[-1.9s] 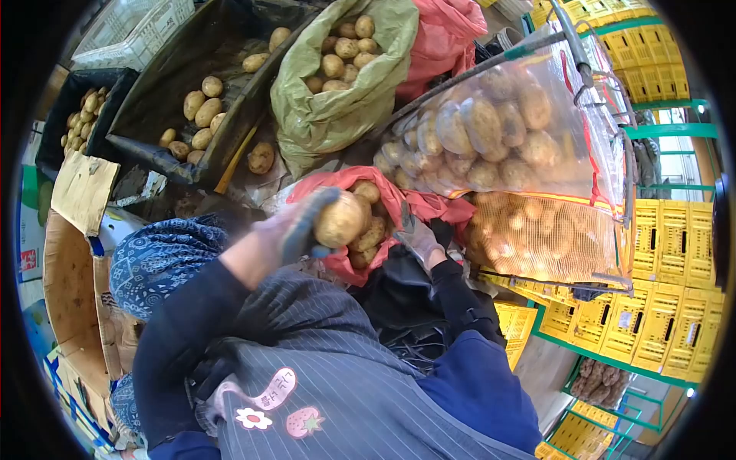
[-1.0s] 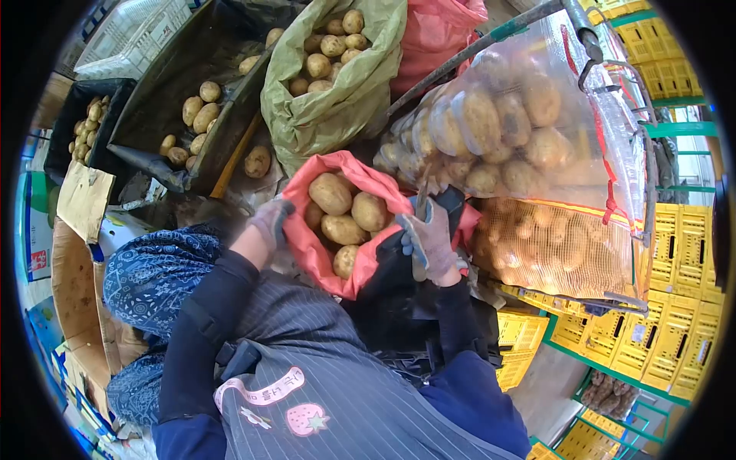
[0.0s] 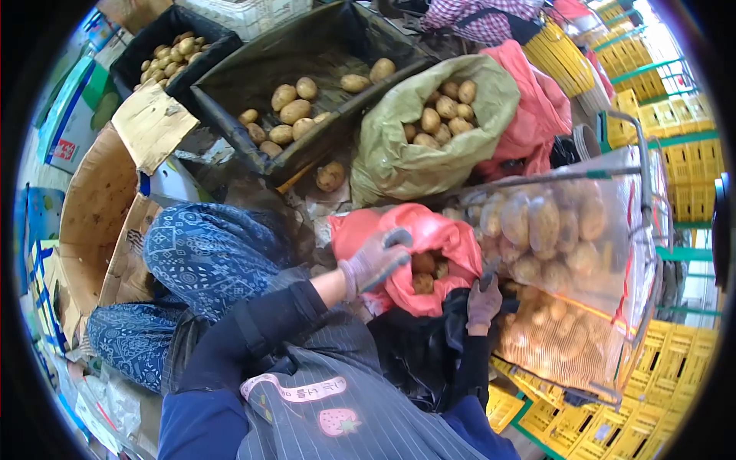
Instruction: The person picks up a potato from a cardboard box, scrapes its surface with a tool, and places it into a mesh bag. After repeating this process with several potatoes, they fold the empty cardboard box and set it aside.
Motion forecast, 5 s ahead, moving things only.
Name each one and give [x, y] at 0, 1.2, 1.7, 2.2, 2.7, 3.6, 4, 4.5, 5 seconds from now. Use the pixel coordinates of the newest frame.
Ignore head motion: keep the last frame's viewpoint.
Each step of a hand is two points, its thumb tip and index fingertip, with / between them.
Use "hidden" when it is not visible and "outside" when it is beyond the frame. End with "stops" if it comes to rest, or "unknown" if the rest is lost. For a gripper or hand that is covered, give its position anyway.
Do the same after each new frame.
pink sack of potatoes: [412, 258] [346, 273] stops
scraping knife: [485, 279] [252, 80] [137, 105] [142, 104] [74, 188] [103, 196] [106, 194] [98, 209] [104, 198]
round yellow potato: hidden [105, 251] [141, 256] [111, 226] [90, 218] [111, 218] [121, 233] [130, 230] [129, 231]
left hand: [407, 254]/[411, 249] [83, 216]/[80, 212] [140, 255]/[131, 255] [99, 215]/[115, 217] [63, 204]/[85, 196] [61, 229]/[86, 205] [70, 230]/[94, 214] [75, 227]/[99, 215] [67, 228]/[92, 211]
right hand: [477, 279]/[489, 272] [248, 110]/[245, 74] [130, 130]/[148, 104] [124, 110]/[156, 90] [76, 186]/[83, 174] [99, 200]/[113, 195] [106, 202]/[114, 195] [110, 219]/[101, 205] [115, 209]/[108, 195]

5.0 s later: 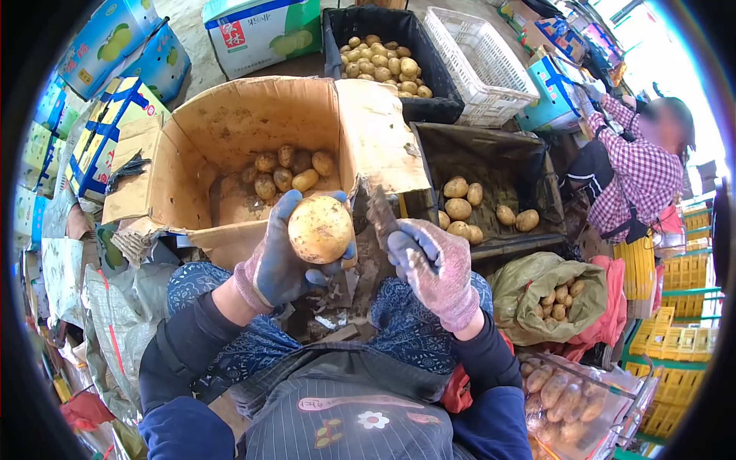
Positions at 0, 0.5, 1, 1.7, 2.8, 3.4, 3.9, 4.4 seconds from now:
scraping knife: [383, 221] [357, 247] [448, 214] [518, 234] [486, 228] [397, 239] [355, 237] [337, 265]
round yellow potato: [320, 229] [328, 231] [354, 225] hidden [437, 193] stops
muddy round potato: hidden hidden hidden hidden [290, 163] [321, 261] [300, 245] [307, 235]
left hand: [287, 183]/[344, 206] [286, 188]/[343, 211] [328, 194]/[371, 233] [350, 140]/[349, 133] [277, 125]/[313, 161] [287, 219]/[346, 223] [271, 201]/[328, 227] [270, 198]/[321, 214]
right hand: [399, 251]/[393, 226] [380, 269]/[373, 243] [449, 223]/[430, 221] [520, 238]/[500, 235] [481, 228]/[463, 233] [409, 266]/[408, 239] [378, 267]/[370, 240] [355, 284]/[349, 260]

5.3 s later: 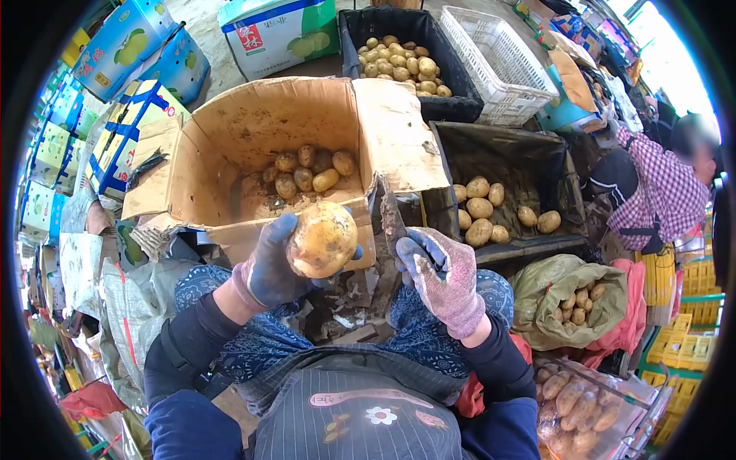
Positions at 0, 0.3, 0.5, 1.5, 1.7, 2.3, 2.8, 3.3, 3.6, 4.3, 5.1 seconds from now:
scraping knife: [393, 225] [378, 236] [361, 248] [412, 240] [559, 301] [657, 420] [459, 251] [478, 217] [480, 197] [487, 231] [470, 227]
muddy round potato: [322, 239] [330, 242] [328, 242] [380, 250] [552, 288] hidden hidden hidden hidden hidden hidden
oblong yellow potato: [325, 179] [325, 179] [325, 179] [325, 179] [325, 179] [325, 179] [325, 179] [325, 179] [332, 176] [325, 157] [350, 233]
left hand: [282, 210]/[343, 213] [299, 235]/[341, 206] [300, 244]/[342, 202] [349, 240]/[375, 207] [354, 217]/[388, 204] [367, 248]/[380, 235] [272, 154]/[279, 153] [314, 177]/[310, 166] [332, 186]/[328, 170] [328, 133]/[345, 140] [312, 194]/[373, 234]
right hand: [406, 253]/[403, 232] [395, 264]/[391, 240] [384, 279]/[380, 254] [374, 314]/[406, 216] [515, 340]/[575, 250] [633, 424]/[657, 408] [423, 290]/[424, 238] [429, 252]/[422, 234] [433, 233]/[430, 209] [453, 248]/[440, 221] [436, 240]/[439, 212]

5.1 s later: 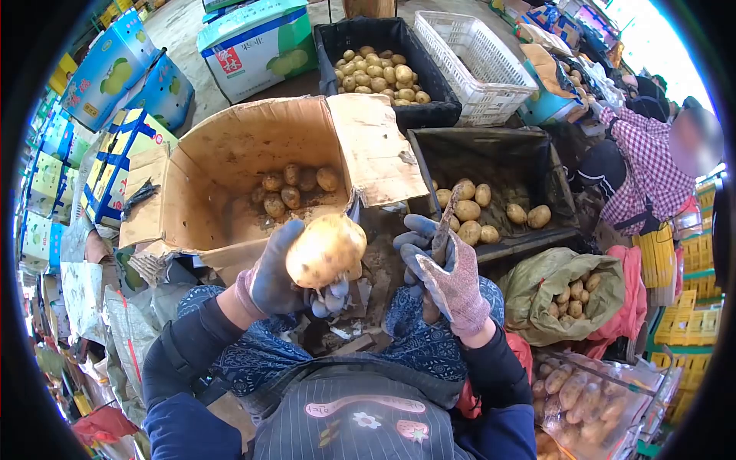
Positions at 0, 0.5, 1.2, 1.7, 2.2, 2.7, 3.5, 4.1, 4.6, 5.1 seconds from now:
scraping knife: [442, 236] [376, 233] [341, 250] [336, 267] [366, 230] [402, 237] [499, 246] [453, 180] [472, 214] [413, 236]
oblong yellow potato: [325, 251] [323, 252] [312, 246] [314, 237] [331, 266] [334, 249] [452, 243] stops
large oval potato: [274, 205] [274, 205] [274, 205] [274, 205] [274, 205] [274, 205] [273, 207] [272, 208] [272, 204] [305, 238]
left hand: [286, 218]/[346, 250] [290, 214]/[341, 240] [280, 215]/[322, 230] [281, 215]/[314, 207] [281, 233]/[338, 254] [300, 216]/[352, 249] [354, 173]/[358, 160] [282, 213]/[264, 210] [258, 197]/[273, 205] [269, 218]/[329, 229]
right hand: [408, 251]/[412, 223] [377, 257]/[391, 214] [350, 279]/[353, 253] [354, 286]/[353, 263] [367, 257]/[364, 249] [397, 244]/[381, 244] [497, 250]/[469, 254] [444, 194]/[421, 211] [469, 224]/[438, 238] [416, 257]/[400, 255]

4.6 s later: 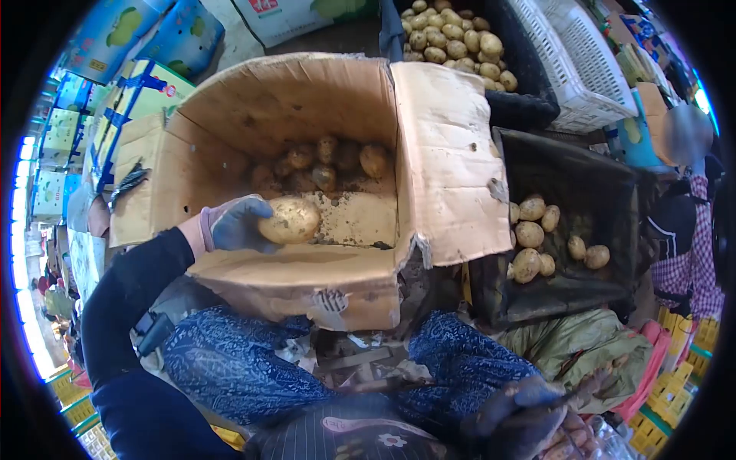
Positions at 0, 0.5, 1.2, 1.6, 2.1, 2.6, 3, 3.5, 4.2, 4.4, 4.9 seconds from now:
scraping knife: [569, 397] [488, 417] [406, 395] [404, 389] [409, 400] [426, 418] [427, 424] [354, 440] [362, 396] [355, 399] [333, 418]
large oval potato: [289, 221] [323, 371] [343, 375] [340, 369] [332, 420] [349, 432] [351, 430] [322, 413] [319, 382] [317, 376] [305, 366]
left hand: [269, 209]/[294, 211] [263, 373]/[367, 379] [283, 355]/[363, 360] [280, 353]/[353, 351] outside/[337, 368] [346, 446]/[324, 426] outside/[326, 387] [263, 425]/[345, 365] [299, 404]/[336, 340] [309, 401]/[329, 331] [270, 346]/[335, 363]
right hand: [559, 423]/[515, 397] [477, 449]/[459, 417] [409, 422]/[416, 398] [407, 420]/[411, 397] [408, 430]/[396, 414] [425, 445]/[399, 429] [421, 452]/[403, 433] [369, 453]/[363, 437] [377, 420]/[390, 405] [372, 424]/[384, 407] [355, 430]/[367, 417]

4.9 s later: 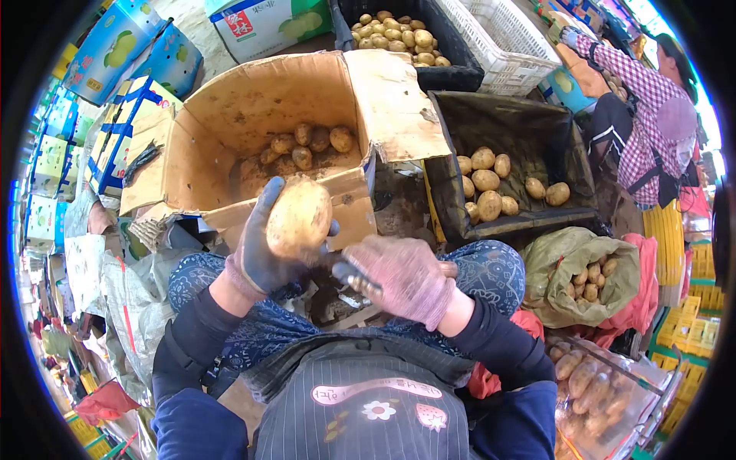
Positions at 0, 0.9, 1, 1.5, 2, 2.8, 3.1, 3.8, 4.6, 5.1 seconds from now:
scraping knife: [324, 262] [329, 211] [325, 216] [299, 257] [348, 212] [391, 190] [400, 191] [359, 219] [442, 211] [506, 260]
large oval potato: [299, 221] [293, 206] [292, 206] [296, 205] [286, 214] [332, 247] [296, 217] [322, 234] [342, 210] [500, 205]
left hand: [275, 179]/[322, 190] [263, 190]/[293, 179] [256, 185]/[297, 184] [260, 188]/[293, 179] [271, 205]/[280, 169] [320, 278]/[332, 191] [242, 185]/[326, 212] [289, 230]/[330, 205] [309, 179]/[367, 207] [498, 227]/[500, 206]
right hand: [346, 272]/[355, 260] [347, 240]/[355, 228] [342, 249]/[350, 234] [318, 269]/[326, 253] [360, 241]/[361, 230] [393, 213]/[384, 221] [399, 211]/[388, 222] [372, 254]/[369, 247] [442, 218]/[420, 227] [505, 241]/[504, 247]

